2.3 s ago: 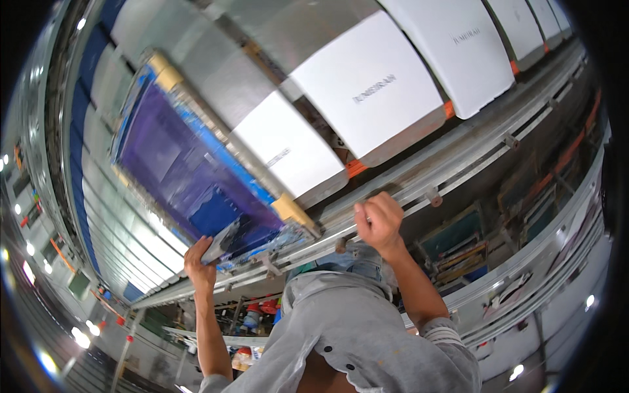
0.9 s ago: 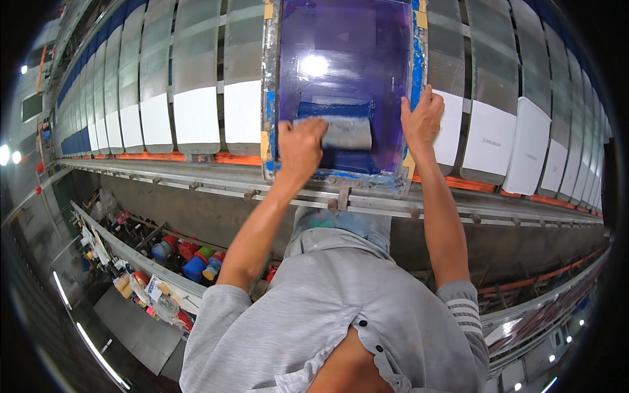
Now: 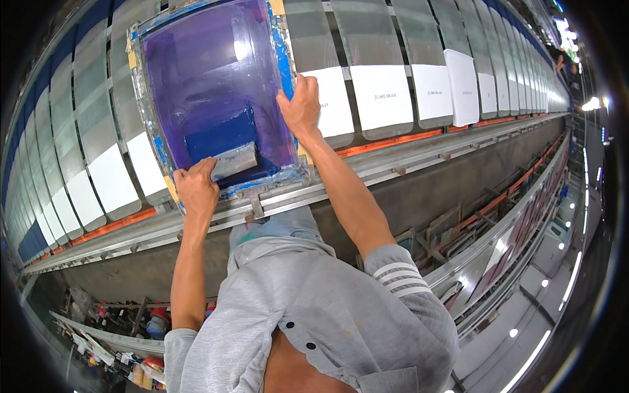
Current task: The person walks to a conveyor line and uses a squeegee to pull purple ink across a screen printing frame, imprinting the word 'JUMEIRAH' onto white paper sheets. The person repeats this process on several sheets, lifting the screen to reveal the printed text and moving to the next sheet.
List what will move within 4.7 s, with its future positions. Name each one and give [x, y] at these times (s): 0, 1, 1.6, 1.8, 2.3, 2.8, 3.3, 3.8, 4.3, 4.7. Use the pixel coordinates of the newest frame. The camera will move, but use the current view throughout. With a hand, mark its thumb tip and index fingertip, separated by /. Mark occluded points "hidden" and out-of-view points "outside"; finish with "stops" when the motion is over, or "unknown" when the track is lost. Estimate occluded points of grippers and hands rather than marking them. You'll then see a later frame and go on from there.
purple screen printing frame: [216, 93] [214, 100] [214, 100] [221, 102] [193, 102] [153, 123] [154, 126] [153, 127] [166, 124] [148, 128]
metal squeegee: [226, 163] [220, 124] [225, 137] [224, 127] [205, 175] [167, 186] [169, 188] [166, 175] [162, 158] [160, 194]
left hand: [205, 180]/[212, 161] [199, 137]/[207, 126] [201, 149]/[212, 136] [201, 142]/[212, 127] [188, 193]/[191, 174] [152, 199]/[155, 183] [157, 198]/[159, 184] [153, 179]/[160, 170] [148, 173]/[153, 157] [149, 206]/[148, 193]
right hand: [281, 93]/[297, 76] [236, 117]/[237, 96] [256, 120]/[266, 101] [280, 93]/[303, 74] [256, 100]/[270, 84] [212, 115]/[225, 96] [198, 116]/[212, 95] [184, 169]/[175, 164] [211, 117]/[229, 93] [199, 118]/[211, 103]

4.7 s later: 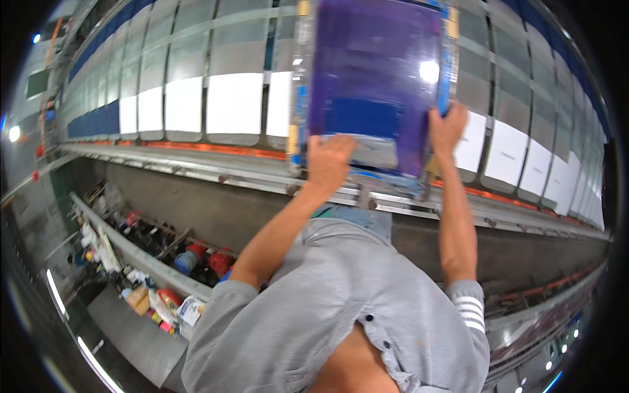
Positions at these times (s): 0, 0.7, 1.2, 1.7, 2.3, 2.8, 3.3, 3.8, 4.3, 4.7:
purple screen printing frame: [375, 84] [307, 77] [303, 77] [303, 77] [303, 79] [233, 79] [236, 80] [235, 83] [247, 85] [226, 79]
metal squeegee: [362, 151] [295, 136] [300, 95] [300, 128] [292, 145] [228, 135] [228, 136] [233, 115] [236, 105] [216, 139]
left hand: [337, 157]/[348, 144] [269, 140]/[282, 129] [282, 99]/[289, 96] [281, 127]/[293, 122] [273, 152]/[283, 135] [208, 142]/[219, 128] [211, 140]/[220, 130] [219, 116]/[227, 112] [216, 111]/[227, 103] [202, 143]/[209, 133]
right hand: [428, 107]/[442, 101] [365, 97]/[383, 87] [318, 101]/[320, 81] [317, 130]/[327, 112] [371, 94]/[390, 84] [292, 90]/[310, 77] [284, 89]/[303, 74] [249, 117]/[246, 112] [290, 87]/[315, 74] [282, 86]/[297, 76]

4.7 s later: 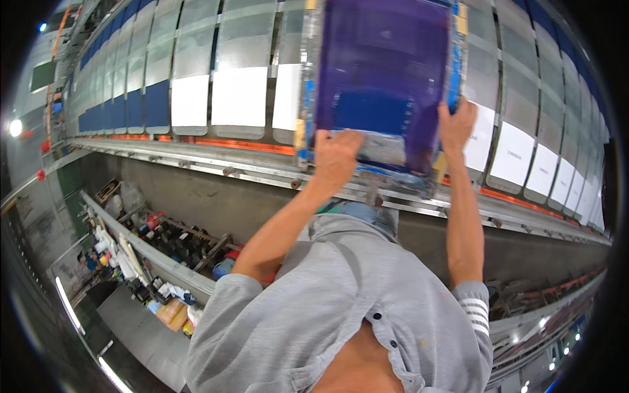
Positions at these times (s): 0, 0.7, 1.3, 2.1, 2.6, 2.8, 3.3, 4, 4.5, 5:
purple screen printing frame: [381, 77] [316, 70] [313, 70] [314, 77] [254, 70] [249, 69] [250, 76] [239, 76] stops
metal squeegee: [371, 147] [304, 132] [311, 83] [301, 135] [244, 132] [238, 130] [242, 131] [244, 83] [246, 92] [229, 131]
left hand: [346, 148]/[360, 137] [277, 134]/[291, 123] [291, 85]/[301, 83] [283, 140]/[295, 127] [230, 134]/[238, 126] [223, 132]/[231, 126] [228, 133]/[231, 129] [229, 86]/[238, 83] [225, 94]/[236, 90] [216, 134]/[223, 124]
right hand: [443, 103]/[458, 98] [374, 91]/[393, 82] [329, 95]/[329, 82] [376, 92]/[397, 83] [320, 84]/[339, 71] [309, 86]/[328, 74] [313, 85]/[329, 73] [259, 92]/[257, 78] [272, 79]/[295, 66] [301, 77]/[319, 65]

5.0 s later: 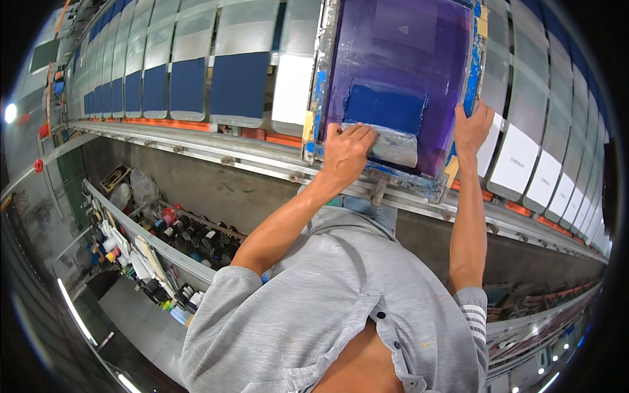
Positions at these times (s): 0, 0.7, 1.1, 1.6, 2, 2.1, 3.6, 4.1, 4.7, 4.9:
purple screen printing frame: [398, 79] [322, 62] [314, 58] [314, 58] [328, 70] [320, 68] [194, 67] stops
metal squeegee: [381, 144] [314, 121] [309, 88] [309, 125] [317, 98] [303, 125] [163, 93] [150, 100] stops
left hand: [357, 143]/[373, 134] [292, 124]/[304, 115] [294, 90]/[302, 86] [290, 120]/[303, 117] [292, 98]/[307, 91] [286, 128]/[299, 116] [164, 97]/[163, 94] [250, 143]/[247, 143] [265, 152]/[265, 148] [259, 152]/[262, 150]
right hand: [457, 104]/[474, 99] [392, 86]/[413, 79] [331, 83]/[341, 62] [323, 135]/[330, 116] [384, 90]/[411, 84] [384, 93]/[407, 85] [239, 127]/[252, 115] [359, 172]/[361, 169] stops

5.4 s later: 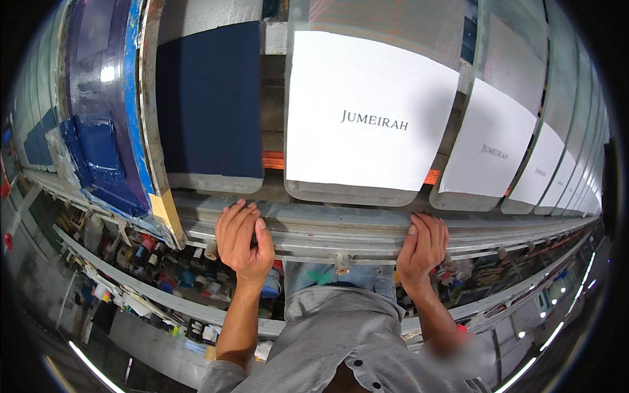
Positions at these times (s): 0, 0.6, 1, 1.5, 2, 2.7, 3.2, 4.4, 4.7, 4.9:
left hand: [255, 220]/[257, 212] [241, 213]/[242, 206] [242, 212]/[241, 206] [257, 214]/[256, 209] [267, 214]/[262, 211] [269, 214]/[260, 211] [263, 212]/[257, 207] [209, 200]/[206, 191] [213, 203]/[207, 193] [208, 204]/[200, 195]
right hand: [413, 227]/[414, 217] [397, 230]/[403, 222] [399, 230]/[404, 223] [406, 230]/[409, 222] [410, 231]/[412, 221] [413, 231]/[413, 220] [409, 230]/[411, 220] [381, 246]/[384, 246] [374, 246]/[381, 250] [374, 246]/[381, 249]

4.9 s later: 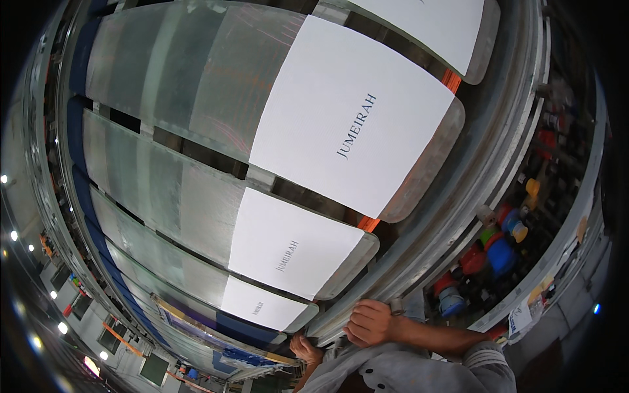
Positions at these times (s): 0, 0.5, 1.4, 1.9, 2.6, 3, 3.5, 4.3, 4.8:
left hand: [302, 337]/[303, 331] [302, 336]/[303, 332] [279, 323]/[277, 319] [468, 180]/[457, 186] unknown
right hand: [346, 326]/[353, 324] [344, 328]/[353, 326] [440, 282]/[444, 279] [582, 159]/[577, 161] [562, 135]/[559, 138] [558, 78]/[558, 81] unknown

